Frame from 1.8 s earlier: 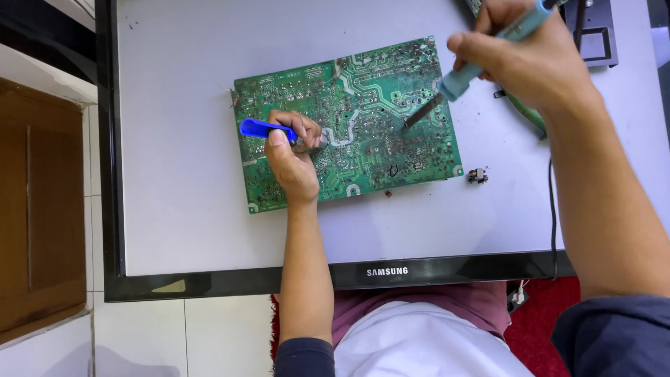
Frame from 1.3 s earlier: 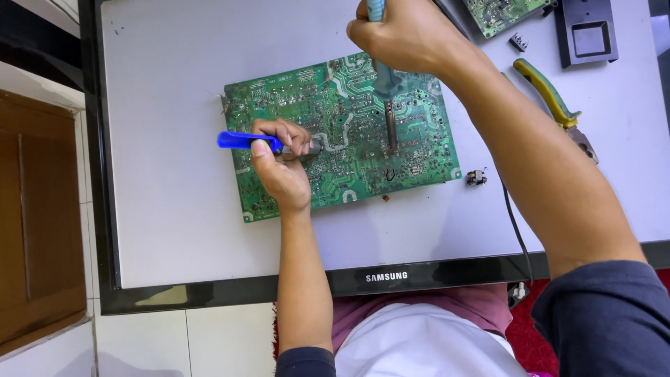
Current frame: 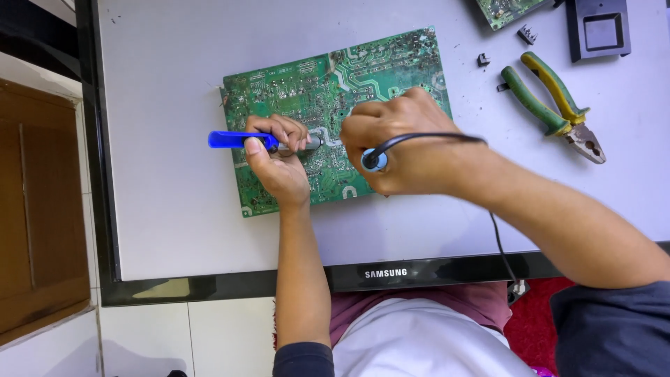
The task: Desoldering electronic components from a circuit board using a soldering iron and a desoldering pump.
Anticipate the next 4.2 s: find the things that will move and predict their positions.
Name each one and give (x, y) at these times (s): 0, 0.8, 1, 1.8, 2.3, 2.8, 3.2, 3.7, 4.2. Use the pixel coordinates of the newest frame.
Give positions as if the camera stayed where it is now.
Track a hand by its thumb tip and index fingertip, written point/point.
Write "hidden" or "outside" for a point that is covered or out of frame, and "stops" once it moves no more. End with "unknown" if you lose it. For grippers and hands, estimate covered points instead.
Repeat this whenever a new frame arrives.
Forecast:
light blue soldering iron: (375, 159) (489, 92) (486, 91) (487, 146) (476, 177) (458, 146) (476, 175) (511, 165) (523, 159)
blue and silver desoldering pump: (269, 141) (276, 141) (278, 140) (277, 141) (275, 139) (276, 141) (337, 129) (361, 129) (383, 128)
left hand: (253, 137)/(280, 141) (261, 137)/(287, 140) (265, 137)/(289, 141) (264, 136)/(289, 141) (262, 136)/(288, 140) (255, 134)/(288, 138) (326, 120)/(347, 129) (353, 118)/(373, 131) (409, 133)/(405, 127)
right hand: (370, 148)/(365, 157) (499, 42)/(507, 61) (500, 31)/(509, 58) (524, 101)/(510, 135) (507, 150)/(495, 171) (458, 95)/(468, 141) (490, 154)/(491, 178) (564, 131)/(543, 161) (580, 124)/(556, 151)

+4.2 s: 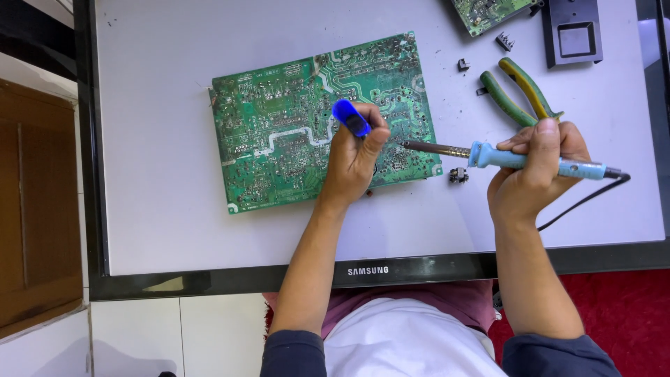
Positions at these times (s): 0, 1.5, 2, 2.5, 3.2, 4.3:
light blue soldering iron: (497, 158) (486, 116) (483, 121) (473, 131) (469, 131) (423, 97)
blue and silver desoldering pump: (361, 128) (291, 128) (291, 128) (291, 128) (285, 115) (264, 137)
left hand: (384, 132)/(383, 127) (300, 342)/(334, 353) unknown
right hand: (549, 124)/(528, 151) (536, 80)/(516, 107) (532, 86)/(510, 111) (517, 89)/(494, 118) (508, 85)/(488, 117) (412, 39)/(427, 83)

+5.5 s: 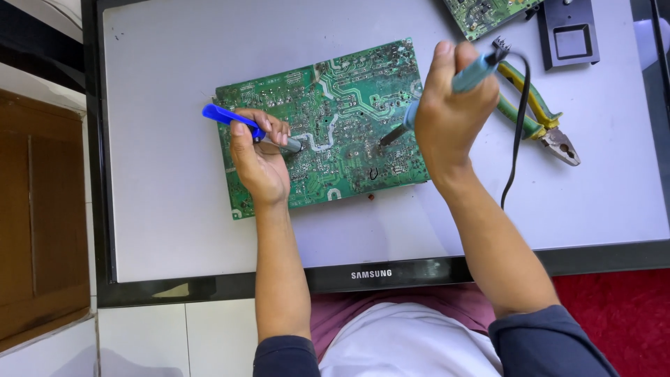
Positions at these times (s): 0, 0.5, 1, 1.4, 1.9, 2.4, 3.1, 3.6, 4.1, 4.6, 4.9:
light blue soldering iron: (429, 103) (402, 81) (434, 113) (467, 136) (472, 144) (491, 149) (493, 131) (476, 131) (469, 124) (426, 156) (471, 100)
blue and silver desoldering pump: (256, 132) (250, 134) (297, 118) (329, 122) (335, 126) (347, 125) (296, 118) (291, 141) (294, 122) (283, 122) (289, 125)
left hand: (241, 125)/(264, 131) (227, 128)/(257, 133) (283, 111)/(308, 119) (315, 113)/(338, 123) (321, 118)/(343, 128) (338, 118)/(358, 126) (320, 114)/(319, 108) (262, 149)/(307, 154) (287, 116)/(303, 115) (270, 118)/(291, 117) (276, 120)/(296, 123)
right hand: (445, 46)/(452, 96) (400, 32)/(403, 74) (448, 58)/(451, 104) (508, 96)/(492, 125) (488, 116)/(492, 145) (522, 111)/(519, 143) (524, 94)/(514, 119) (502, 90)/(498, 121) (476, 91)/(494, 120) (429, 122)/(450, 160) (478, 70)/(495, 89)

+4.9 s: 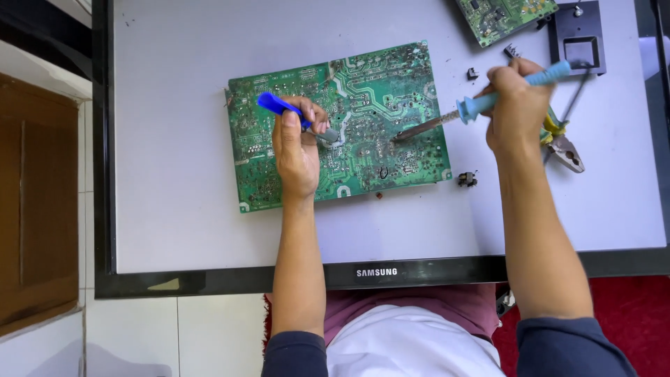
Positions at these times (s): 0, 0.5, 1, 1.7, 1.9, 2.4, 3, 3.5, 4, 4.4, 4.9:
light blue soldering iron: (479, 105) (466, 75) (459, 73) (454, 108) (471, 92) (482, 117) (489, 125) (480, 120) (439, 133) (465, 98) (472, 140)
left hand: (291, 116)/(310, 120) (292, 121)/(312, 126) (294, 123)/(314, 128) (302, 125)/(320, 132) (303, 124)/(321, 132) (301, 125)/(319, 131) (300, 124)/(321, 131) (300, 124)/(320, 130) (296, 123)/(319, 131) (301, 123)/(320, 130) (302, 123)/(320, 130)
right hand: (487, 76)/(504, 95) (463, 33)/(482, 50) (448, 37)/(474, 59) (442, 67)/(471, 98) (476, 45)/(500, 74) (493, 87)/(504, 109) (505, 99)/(519, 119) (500, 93)/(520, 116) (433, 115)/(450, 129) (481, 68)/(485, 88) (489, 112)/(497, 137)

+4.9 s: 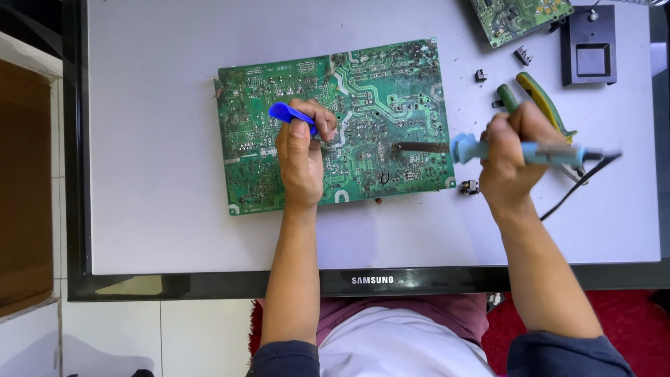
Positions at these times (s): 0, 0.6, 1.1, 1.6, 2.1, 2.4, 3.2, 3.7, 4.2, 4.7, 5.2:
light blue soldering iron: (482, 150) (493, 143) (505, 138) (507, 141) (490, 138) (492, 127) (426, 80) (488, 109) (433, 63) (431, 201) (507, 169)
blue and silver desoldering pump: (308, 124) (313, 128) (360, 123) (383, 123) (314, 129) (307, 136) (285, 119) (282, 113) (272, 118) (265, 118) (263, 117)
left hand: (303, 124)/(323, 132) (298, 125)/(323, 135) (353, 118)/(373, 127) (400, 133)/(402, 125) (310, 132)/(327, 135) (275, 137)/(321, 155) (279, 116)/(296, 117) (270, 109)/(290, 111) (255, 113)/(275, 116) (247, 113)/(266, 117) (245, 112)/(265, 115)
right hand: (502, 121)/(508, 148) (516, 121)/(525, 144) (534, 121)/(542, 144) (535, 123)/(541, 146) (511, 114)/(525, 138) (506, 100)/(524, 122) (429, 67)/(444, 80) (493, 86)/(527, 98) (440, 44)/(455, 52) (417, 176)/(422, 199) (529, 146)/(545, 178)

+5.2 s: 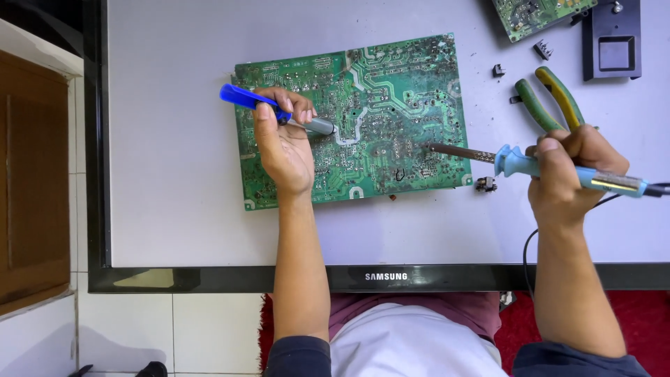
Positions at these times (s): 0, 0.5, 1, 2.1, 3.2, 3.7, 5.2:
light blue soldering iron: (526, 165) (497, 170) (502, 152) (476, 166) (522, 146) (536, 148) (488, 133)
blue and silver desoldering pump: (282, 112) (284, 112) (287, 112) (295, 112) (374, 111) (391, 112) (350, 109)
left hand: (264, 107)/(283, 110) (268, 107)/(288, 110) (273, 108)/(295, 110) (284, 109)/(304, 111) (364, 105)/(382, 116) (397, 115)/(408, 114) (350, 107)/(368, 107)
right hand: (548, 142)/(566, 174) (516, 143)/(537, 179) (522, 129)/(542, 161) (480, 139)/(511, 172) (538, 116)/(558, 146) (558, 124)/(575, 153) (489, 112)/(523, 135)

